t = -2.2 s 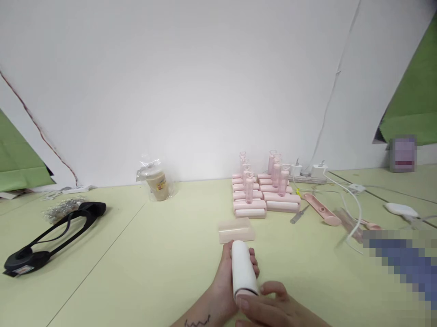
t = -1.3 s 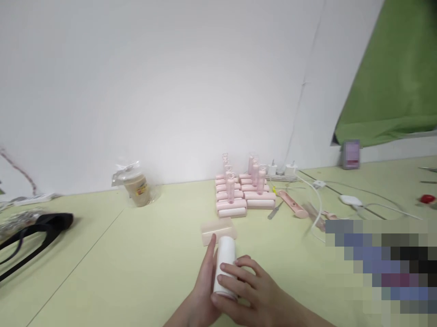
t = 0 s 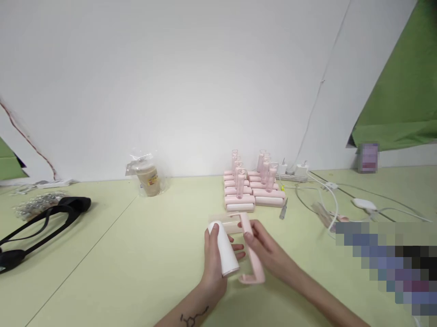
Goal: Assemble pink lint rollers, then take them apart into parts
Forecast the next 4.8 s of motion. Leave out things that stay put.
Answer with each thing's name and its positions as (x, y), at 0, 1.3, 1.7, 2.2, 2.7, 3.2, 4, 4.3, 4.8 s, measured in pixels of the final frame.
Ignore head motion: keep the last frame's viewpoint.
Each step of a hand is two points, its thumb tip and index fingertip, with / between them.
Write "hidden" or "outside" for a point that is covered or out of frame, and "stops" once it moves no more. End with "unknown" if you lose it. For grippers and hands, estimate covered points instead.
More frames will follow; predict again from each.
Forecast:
white lint roll: (223, 248) (247, 264) (256, 283) (253, 273) (236, 240) (255, 237) (247, 244) (243, 251) (251, 250)
pink roller frame: (252, 250) (262, 274) (271, 300) (268, 281) (243, 228) (251, 211) (246, 232) (242, 239) (248, 239)
translucent roller cover: (225, 223) (225, 223) (225, 223) (225, 223) (225, 223) (225, 223) (246, 254) (246, 257) (252, 256)
clear pink roller handle: (323, 216) (323, 216) (323, 216) (323, 216) (323, 216) (323, 216) (323, 216) (323, 216) (312, 209)
left hand: (218, 225)/(224, 231) (269, 298)/(255, 249) outside/(266, 274) (265, 301)/(262, 264) (239, 249)/(239, 227) (222, 228)/(209, 201) (238, 255)/(233, 234) (239, 256)/(234, 236) (239, 252)/(240, 229)
right hand: (247, 231)/(241, 229) (264, 265)/(260, 261) (280, 292)/(272, 288) (274, 283)/(273, 280) (256, 251)/(253, 214) (257, 222)/(244, 227) (254, 238)/(245, 226) (249, 245)/(241, 237) (304, 201)/(307, 197)

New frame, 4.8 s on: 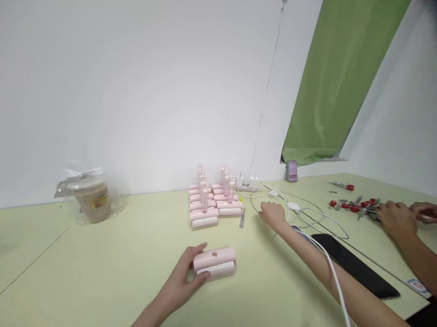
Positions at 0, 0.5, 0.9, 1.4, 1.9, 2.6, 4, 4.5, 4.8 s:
white lint roll: (217, 269) (219, 273) (218, 276) (218, 274) (218, 276) (219, 275) (220, 281) stops
pink roller frame: (214, 257) (217, 261) (215, 263) (215, 263) (215, 265) (215, 264) (222, 267) stops
translucent roller cover: (218, 275) (218, 281) (218, 282) (217, 280) (218, 281) (219, 279) (223, 290) stops
clear pink roller handle: (264, 215) (256, 212) (219, 241) (217, 241) (216, 243) (217, 240) (219, 254) (222, 255) (220, 249)
pink heart-shaped cap: (282, 221) (282, 221) (282, 221) (282, 221) (282, 221) (282, 221) hidden (250, 208) (220, 227)
left hand: (205, 275)/(207, 248) (206, 279)/(204, 250) (209, 281)/(207, 257) (209, 280)/(208, 256) (209, 280)/(207, 256) (210, 283)/(207, 259) (232, 247)/(233, 235) (224, 254)/(227, 249) (223, 256)/(230, 260)
right hand: (258, 210)/(260, 206) (256, 220)/(258, 208) (220, 248)/(216, 232) (222, 249)/(214, 235) (221, 251)/(216, 241) (213, 239)/(223, 240) (277, 204)/(283, 215) (248, 209)/(244, 207) (218, 227)/(214, 232)

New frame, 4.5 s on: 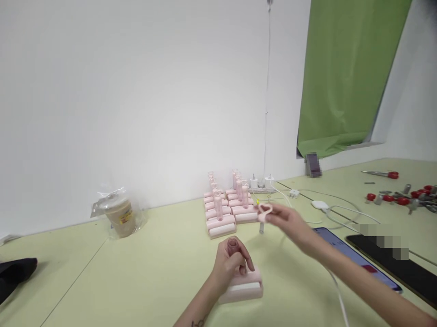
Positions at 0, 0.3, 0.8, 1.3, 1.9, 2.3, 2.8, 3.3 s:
white lint roll: (242, 289) (243, 289) (238, 287) (244, 285) (238, 292) (240, 226) (251, 226) (247, 225)
pink roller frame: (242, 278) (244, 278) (237, 278) (241, 275) (229, 283) (239, 215) (251, 218) (246, 217)
translucent roller cover: (242, 296) (243, 297) (239, 295) (245, 292) (235, 306) (244, 232) (251, 232) (247, 230)
clear pink roller handle: (239, 263) (237, 258) hidden hidden (234, 255) (263, 206) (255, 204) (249, 203)
pink heart-shaped cap: (264, 213) (235, 235) (234, 233) (234, 238) (228, 234) (276, 195) (256, 192) (248, 190)
left hand: (242, 262)/(245, 257) (242, 264)/(249, 269) (248, 258)/(241, 261) (241, 237)/(242, 249) (219, 229)/(213, 220) (211, 239)/(198, 231) (221, 237)/(201, 219) (225, 227)/(208, 210)
right hand: (262, 214)/(258, 212) (232, 235)/(229, 240) (231, 239)/(227, 244) (233, 244)/(224, 243) (241, 307)/(232, 271) (245, 227)/(243, 219) (257, 227)/(253, 218) (249, 219)/(249, 216)

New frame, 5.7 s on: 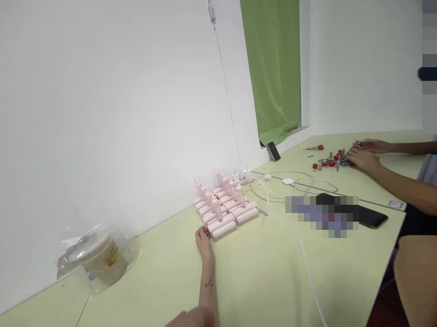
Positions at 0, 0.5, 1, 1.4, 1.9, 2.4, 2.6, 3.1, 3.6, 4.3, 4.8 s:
white lint roll: (224, 229) (224, 229) (224, 229) (227, 229) (240, 256) (244, 296) (232, 288) (236, 295) (241, 295) (244, 297) (245, 299)
pink roller frame: (221, 223) (221, 223) (221, 223) (223, 223) (236, 248) (255, 286) (244, 280) (249, 288) (251, 289) (256, 296) (257, 298)
translucent roller cover: (225, 233) (225, 233) (225, 233) (230, 233) (246, 261) (238, 246) stops
clear pink roller handle: (217, 210) (217, 210) (217, 210) (219, 210) (250, 236) (262, 254) (268, 263) (275, 279) (272, 282) hidden hidden
pink heart-shaped cap: (214, 199) (214, 199) (214, 199) (216, 198) (261, 227) (284, 240) (297, 248) (299, 269) (289, 272) hidden hidden
slim metal prying tool: (264, 213) (264, 213) (264, 213) (264, 213) (264, 213) (264, 213) (265, 205) (267, 188) (267, 249) (284, 277) (289, 285)
left hand: (201, 225)/(202, 224) (204, 226)/(208, 228) (221, 229)/(206, 223) (225, 234)/(211, 229) (239, 269)/(228, 252) (227, 258)/(241, 261) (216, 256)/(237, 266) (241, 264)/(235, 265) (244, 267)/(237, 266) (247, 269)/(241, 269) (249, 270)/(241, 274)

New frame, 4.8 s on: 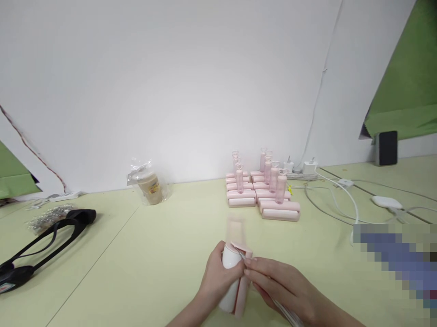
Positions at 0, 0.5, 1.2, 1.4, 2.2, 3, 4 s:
white lint roll: (230, 277) (245, 270) (274, 247) (265, 244) (228, 229) (228, 198) (217, 216)
pink roller frame: (243, 286) (260, 280) (289, 277) stops
translucent roller cover: (236, 229) (236, 229) (236, 229) (236, 229) (236, 229) (236, 229) (220, 223)
clear pink roller handle: hidden hidden (329, 299) (320, 297) stops
slim metal prying tool: (283, 309) (302, 306) (311, 243) (324, 236) (284, 224) (235, 222) (319, 217)
left hand: (247, 260)/(238, 257) (261, 253)/(250, 251) (287, 234)/(270, 232) (281, 234)/(263, 227) (235, 233)/(227, 223) (234, 191)/(223, 185) (214, 224)/(210, 208)
right hand: (262, 284)/(241, 275) (273, 277)/(257, 267) (292, 231)/(286, 237) (298, 224)/(289, 229) (272, 216)/(266, 217) (232, 225)/(230, 216) (310, 216)/(306, 221)

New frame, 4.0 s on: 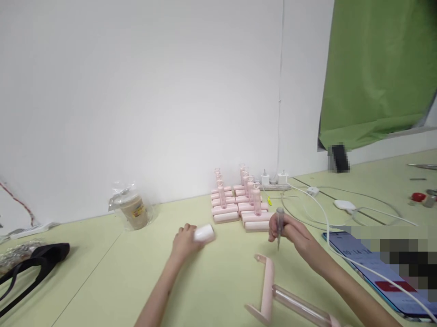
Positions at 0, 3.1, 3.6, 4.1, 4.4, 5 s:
white lint roll: (203, 234) (174, 223) stops
translucent roller cover: (206, 242) (175, 229) stops
clear pink roller handle: (302, 307) hidden hidden (154, 299) (213, 257) (235, 264)
slim metal prying tool: (279, 225) hidden hidden hidden (236, 302) (244, 258)
right hand: (277, 225)/(274, 230) (245, 312)/(240, 310) unknown

